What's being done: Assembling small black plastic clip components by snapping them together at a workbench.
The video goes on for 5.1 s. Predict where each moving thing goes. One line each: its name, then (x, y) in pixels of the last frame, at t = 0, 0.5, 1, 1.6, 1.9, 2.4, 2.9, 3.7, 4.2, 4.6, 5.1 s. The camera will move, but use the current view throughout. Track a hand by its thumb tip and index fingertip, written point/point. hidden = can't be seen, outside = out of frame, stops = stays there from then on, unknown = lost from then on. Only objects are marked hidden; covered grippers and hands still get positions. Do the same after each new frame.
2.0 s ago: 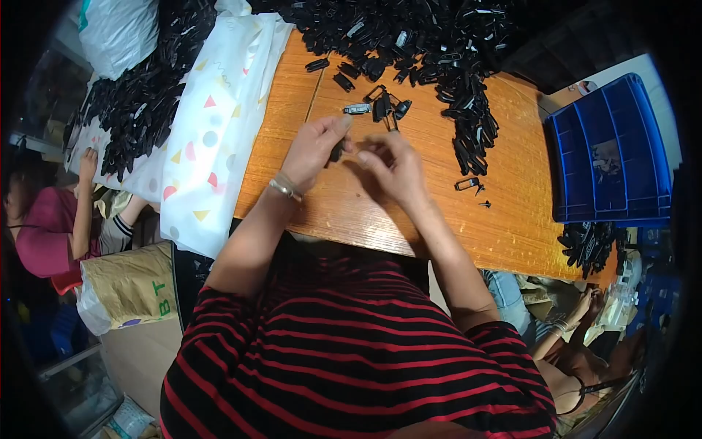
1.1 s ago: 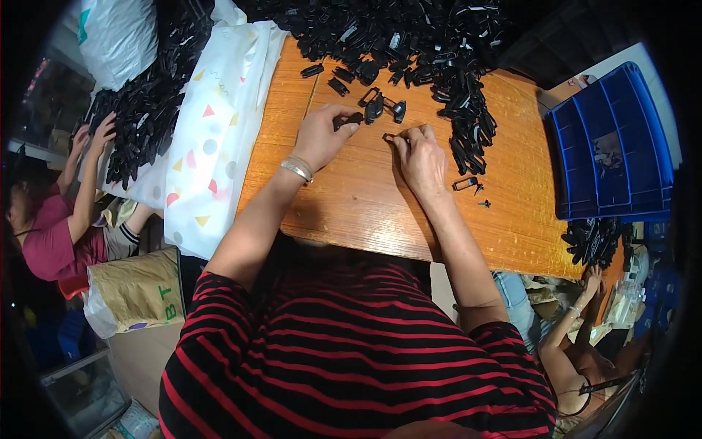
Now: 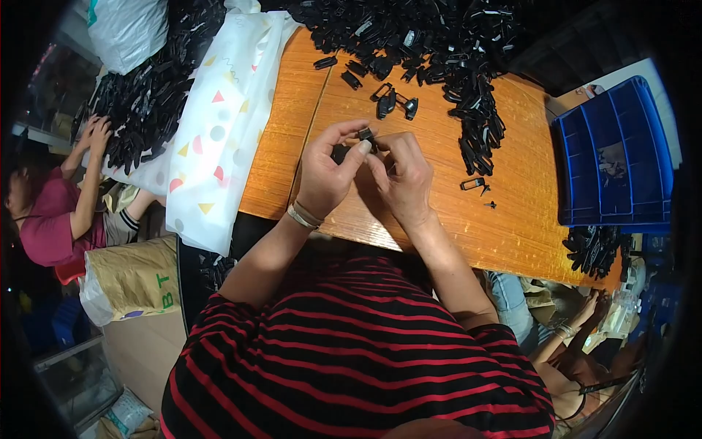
black clip body with metal spring: (364, 135) (347, 160) hidden hidden hidden hidden hidden hidden hidden hidden hidden
black plastic clip frame: (374, 145) (350, 167) hidden hidden hidden hidden hidden hidden hidden hidden hidden
black clip body: (384, 106) (384, 106) (384, 106) (380, 98) (390, 115) (387, 115) (381, 131) (364, 160) hidden hidden hidden
black plastic clip frame: hidden hidden hidden (414, 119) (406, 124) (394, 124) (381, 140) hidden hidden hidden hidden
black clip body: (411, 108) (411, 108) (411, 108) (411, 108) (411, 108) (411, 108) (411, 108) (410, 120) (367, 131) stops
black plastic clip frame: (400, 100) (400, 100) (400, 100) (400, 100) (400, 100) (400, 100) (400, 100) (400, 100) (400, 100) (403, 108) (382, 137)
left hand: (364, 140)/(368, 122) (338, 151)/(347, 147) (232, 253)/(224, 248) (381, 104)/(368, 102) (382, 117)/(377, 109) (381, 125)/(382, 114) (375, 130)/(381, 126) (367, 132)/(376, 138) (362, 127)/(367, 125) (368, 131)/(372, 122) (364, 136)/(368, 126)
right hand: (369, 153)/(380, 139) (331, 171)/(336, 139) (387, 118)/(393, 102) (412, 126)/(419, 114) (404, 131)/(411, 122) (392, 132)/(396, 118) (377, 147)/(393, 127) (420, 126)/(419, 112) (392, 130)/(402, 119) (403, 110)/(407, 101) (383, 147)/(390, 134)

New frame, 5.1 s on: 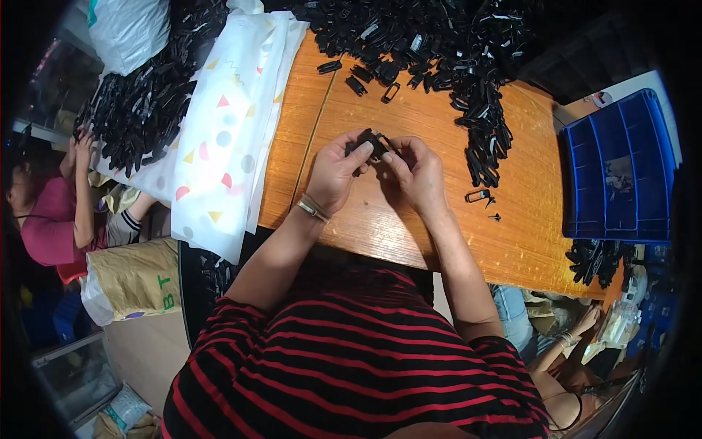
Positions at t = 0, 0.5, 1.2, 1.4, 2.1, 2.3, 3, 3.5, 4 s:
black clip body: (370, 143) (373, 142) (376, 162) (369, 156) hidden hidden hidden hidden hidden
black plastic clip frame: (387, 145) (390, 150) (381, 170) (373, 162) hidden hidden hidden hidden hidden
black plastic clip frame: (391, 92) (391, 92) (391, 92) (391, 92) (398, 96) (398, 97) (380, 118) (386, 132) (382, 151)
black clip body: (356, 86) (356, 86) (356, 86) (356, 86) (356, 90) (360, 101) (369, 109) (378, 128) (375, 148)
left hand: (368, 144)/(373, 134) (372, 147)/(376, 130) (371, 142)/(384, 157) (365, 136)/(377, 151) (345, 91)/(351, 80) (353, 102)/(355, 90) (367, 117)/(366, 103) (376, 136)/(378, 113) (372, 146)/(381, 136)
right hand: (387, 155)/(395, 142) (385, 153)/(390, 142) (360, 172)/(377, 146) (357, 165)/(370, 141) (400, 103)/(395, 93) (394, 105)/(397, 89) (376, 126)/(381, 111) (381, 142)/(389, 129) (371, 156)/(387, 132)

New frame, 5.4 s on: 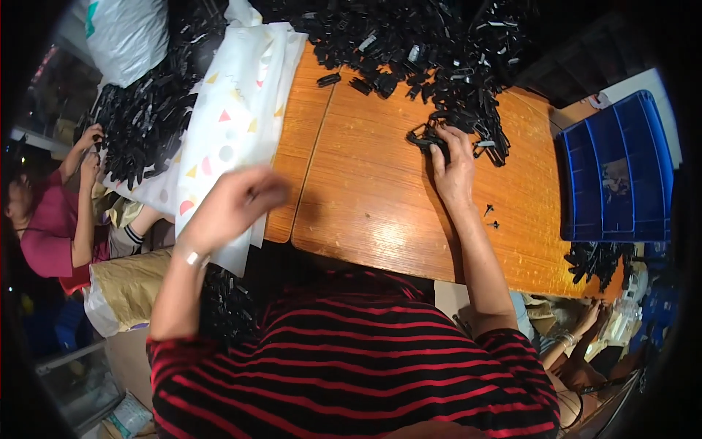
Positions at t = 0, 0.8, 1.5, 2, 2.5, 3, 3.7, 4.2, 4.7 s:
black clip body: (328, 79) (353, 119) (371, 141) (379, 148) (375, 148) (373, 148) (375, 170) hidden hidden
black plastic clip frame: hidden (395, 149) (384, 144) (392, 152) (386, 151) (381, 152) (376, 176) hidden hidden
black plastic clip frame: hidden hidden hidden hidden hidden hidden (418, 171) (416, 169) (403, 176)
left hand: (283, 195)/(280, 191) (357, 122)/(346, 110) (383, 151)/(372, 136) (372, 150)/(376, 142) (366, 149)/(371, 138) (367, 152)/(371, 135) (367, 153)/(377, 158) (355, 101)/(358, 100) (359, 97)/(361, 83)
right hand: (435, 144)/(440, 129) (399, 154)/(403, 147) (383, 148)/(387, 136) (381, 151)/(393, 147) (385, 156)/(390, 143) (382, 159)/(388, 147) (362, 177)/(374, 152) (405, 181)/(417, 163) (407, 178)/(409, 171)

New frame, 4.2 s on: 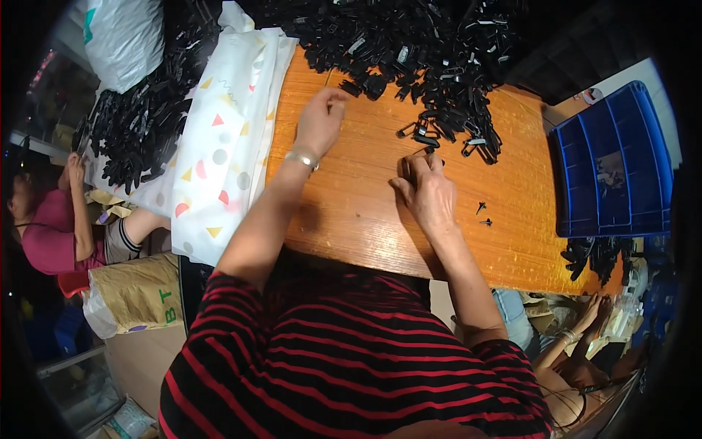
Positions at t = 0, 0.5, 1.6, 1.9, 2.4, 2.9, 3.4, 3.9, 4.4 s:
black clip body: (350, 88) (353, 96) (376, 145) (369, 158) (280, 246) hidden hidden hidden hidden
black plastic clip frame: (406, 168) (394, 175) (386, 154) (373, 164) (280, 250) hidden hidden hidden hidden
black plastic clip frame: (421, 153) (421, 153) (421, 153) (421, 153) (421, 153) (412, 154) (386, 173) (398, 159) (394, 141)
black clip body: hidden hidden hidden hidden hidden hidden hidden (372, 121) (382, 135)
left hand: (345, 103)/(348, 102) (350, 99)/(351, 86) (376, 154)/(378, 138) (369, 154)/(380, 159) (281, 223)/(284, 243) (240, 287)/(242, 283) (365, 98)/(385, 80) (370, 129)/(375, 112) (377, 142)/(380, 128)
right hand: (396, 180)/(407, 162) (398, 178)/(400, 171) (382, 161)/(390, 146) (363, 176)/(386, 144) (340, 220)/(339, 197) (422, 159)/(423, 149) (388, 180)/(395, 172) (395, 166)/(402, 158) (391, 149)/(397, 142)

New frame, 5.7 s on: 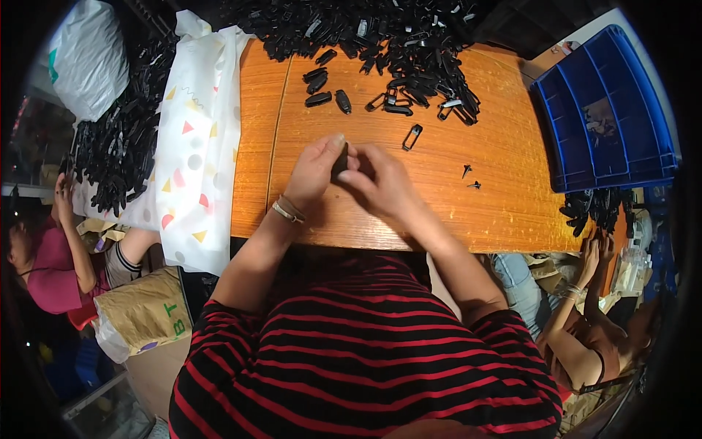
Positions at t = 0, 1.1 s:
black plastic clip frame: (411, 137) (397, 153)
left hand: (340, 136)/(351, 151) (344, 115)/(336, 110)
right hand: (351, 170)/(356, 154) (398, 157)/(404, 149)

